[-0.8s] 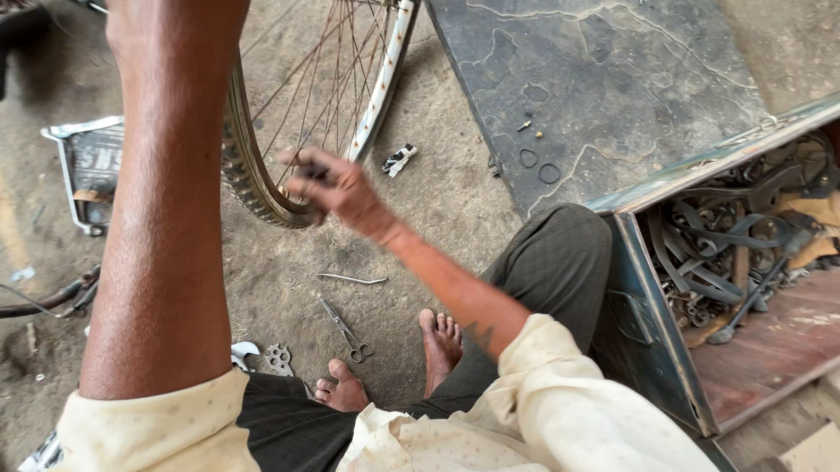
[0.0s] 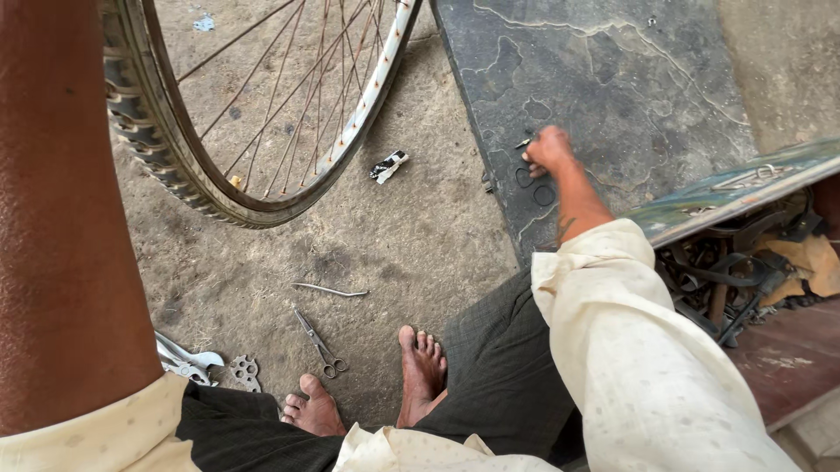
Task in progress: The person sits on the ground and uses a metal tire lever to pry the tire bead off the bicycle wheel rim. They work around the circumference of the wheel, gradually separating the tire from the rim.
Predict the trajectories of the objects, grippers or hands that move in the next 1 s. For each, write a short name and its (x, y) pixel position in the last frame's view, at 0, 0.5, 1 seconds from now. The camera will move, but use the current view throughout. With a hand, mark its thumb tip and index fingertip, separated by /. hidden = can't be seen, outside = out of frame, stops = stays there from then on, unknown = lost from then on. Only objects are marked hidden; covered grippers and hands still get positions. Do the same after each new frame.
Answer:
small metal valve stem: (522, 143) (515, 142) (533, 68)
left hand: (419, 238)/(396, 246) (376, 149)/(356, 163) unknown
right hand: (524, 146)/(527, 149) (517, 134)/(522, 142) (534, 65)/(535, 69)

